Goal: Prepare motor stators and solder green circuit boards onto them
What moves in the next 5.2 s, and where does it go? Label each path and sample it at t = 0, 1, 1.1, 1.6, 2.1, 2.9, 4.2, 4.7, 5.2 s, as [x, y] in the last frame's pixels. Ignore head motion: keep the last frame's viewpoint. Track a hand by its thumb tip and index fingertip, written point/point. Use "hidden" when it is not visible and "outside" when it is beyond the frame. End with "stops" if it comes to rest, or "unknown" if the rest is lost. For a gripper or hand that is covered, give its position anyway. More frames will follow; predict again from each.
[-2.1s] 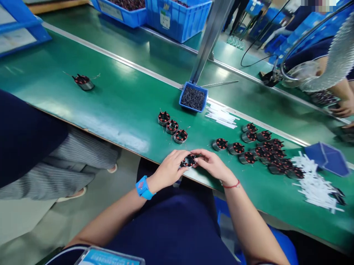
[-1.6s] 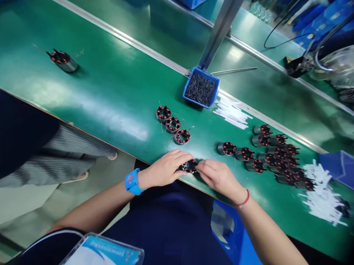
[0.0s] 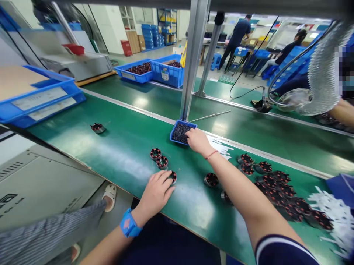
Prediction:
copper-wound motor stator: [172, 177] [181, 187] [181, 186] [185, 191] [184, 191] [185, 191] [183, 193] [183, 199] [183, 200]
left hand: [173, 187]/[175, 183] [189, 179]/[188, 183] [188, 178]/[187, 182] [193, 185]/[191, 191] [190, 185]/[189, 191] [190, 185]/[190, 190] [185, 198]/[185, 187] unknown
right hand: [189, 139]/[188, 138] [187, 137]/[187, 138] [191, 148]/[189, 148] [195, 189]/[194, 190] [196, 181]/[197, 183] [196, 182]/[197, 185] [191, 181]/[187, 187] [184, 192]/[187, 195] [195, 209]/[187, 202]

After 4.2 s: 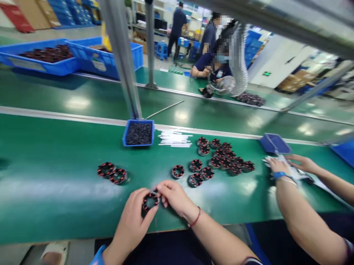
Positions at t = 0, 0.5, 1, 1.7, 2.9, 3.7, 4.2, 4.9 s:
copper-wound motor stator: [151, 201] [153, 208] [152, 210] [171, 190] [176, 195] stops
copper-wound motor stator: [118, 176] [118, 176] [118, 176] [118, 176] [150, 194] [154, 199] stops
right hand: [156, 185]/[154, 192] [151, 200]/[156, 200] [164, 214]/[155, 210] [180, 161]/[173, 158] [152, 176]/[153, 181] [164, 190]/[163, 192] stops

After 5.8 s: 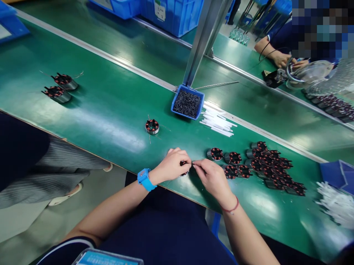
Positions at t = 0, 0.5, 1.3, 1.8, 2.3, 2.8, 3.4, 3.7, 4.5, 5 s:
copper-wound motor stator: [184, 167] [183, 167] [179, 171] [187, 162] [205, 161] stops
copper-wound motor stator: [152, 127] [152, 127] [152, 127] [152, 127] [152, 127] [162, 150] [165, 150] stops
left hand: [189, 164]/[190, 169] [188, 163]/[189, 165] [183, 178]/[185, 164] [190, 170]/[194, 156] [157, 135]/[155, 126] [165, 148]/[163, 147] [171, 147]/[171, 152] stops
right hand: [195, 166]/[192, 165] [192, 166]/[188, 162] [190, 168]/[187, 169] [203, 151]/[198, 139] [190, 106]/[189, 108] [192, 105]/[191, 105] [184, 142]/[184, 143] [180, 146]/[180, 147] [177, 147]/[175, 148] [173, 146]/[172, 149]

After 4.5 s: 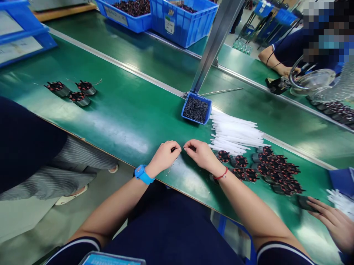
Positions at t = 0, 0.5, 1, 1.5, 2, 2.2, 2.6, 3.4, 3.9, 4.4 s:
copper-wound motor stator: [174, 151] [174, 151] [169, 158] [174, 166] [205, 168] [214, 169] stops
copper-wound motor stator: [86, 88] [86, 88] [86, 88] [86, 88] [86, 88] [86, 88] [83, 90] [139, 119] [176, 137] [176, 137]
copper-wound motor stator: [79, 99] [79, 99] [79, 99] [79, 99] [79, 99] [79, 99] [76, 101] [169, 152] [180, 159] [180, 159]
copper-wound motor stator: [58, 89] [58, 89] [58, 89] [58, 89] [58, 89] [58, 89] [58, 89] [58, 89] [120, 94] [160, 164]
left hand: [179, 149]/[180, 154] [178, 149]/[179, 155] [173, 163]/[170, 150] [181, 172]/[182, 160] [202, 184]/[207, 162] [199, 176]/[199, 147] [74, 79]/[59, 72] [175, 145]/[176, 135] [124, 95]/[118, 90] [167, 169]/[164, 158]
right hand: [186, 149]/[184, 150] [182, 148]/[180, 151] [175, 147]/[176, 153] [184, 164]/[177, 160] [213, 147]/[208, 137] [205, 124]/[201, 118] [190, 113]/[186, 111] [195, 111]/[192, 113] [202, 110]/[200, 111] [188, 167]/[187, 168]

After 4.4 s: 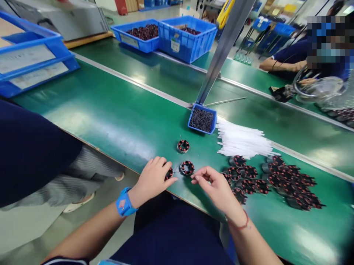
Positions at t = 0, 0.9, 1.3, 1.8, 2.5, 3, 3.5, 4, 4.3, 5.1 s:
copper-wound motor stator: [186, 168] [186, 168] [186, 168] [186, 168] [186, 168] [184, 175] [181, 182] [177, 174] [177, 174] [179, 176]
copper-wound motor stator: [168, 173] [176, 184] [176, 184] [175, 184] [188, 192] [206, 192] stops
left hand: [176, 178]/[172, 167] [181, 180]/[183, 184] [182, 180]/[183, 184] [181, 189]/[180, 172] [192, 201]/[192, 185] [206, 177]/[207, 168] [187, 181]/[188, 185] [183, 170]/[185, 175] stops
right hand: [196, 177]/[196, 179] [193, 184]/[193, 184] [188, 185]/[187, 183] [187, 182]/[183, 176] [199, 200]/[190, 193] [214, 139]/[210, 132] [205, 119]/[201, 120] [194, 166]/[193, 167] [193, 169]/[193, 169] [189, 173]/[187, 175]

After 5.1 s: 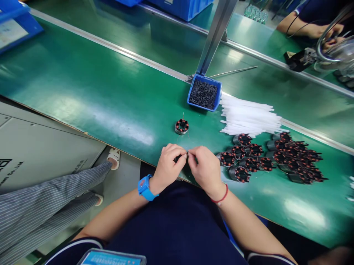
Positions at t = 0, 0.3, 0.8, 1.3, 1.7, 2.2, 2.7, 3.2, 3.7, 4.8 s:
copper-wound motor stator: [181, 127] [181, 127] [181, 127] [181, 127] [181, 127] [181, 132] [177, 146] [178, 147] [178, 146] [170, 149]
copper-wound motor stator: [178, 158] [179, 159] [179, 159] [177, 161] [207, 157] [207, 157] [207, 157] [207, 157] [207, 157] hidden
left hand: [184, 154]/[187, 158] [184, 155]/[186, 159] [185, 162]/[183, 155] [184, 167]/[184, 153] [208, 165]/[207, 149] [182, 138]/[186, 131] [182, 143]/[185, 144] [182, 142]/[184, 146] [182, 142]/[183, 147] [174, 155]/[169, 141]
right hand: [189, 154]/[187, 157] [189, 155]/[184, 152] [188, 157]/[189, 160] [190, 165]/[184, 163] [213, 108]/[208, 105] [207, 93]/[205, 97] [186, 134]/[186, 136] [191, 137]/[190, 138] [189, 141]/[186, 138] [178, 145]/[182, 145]

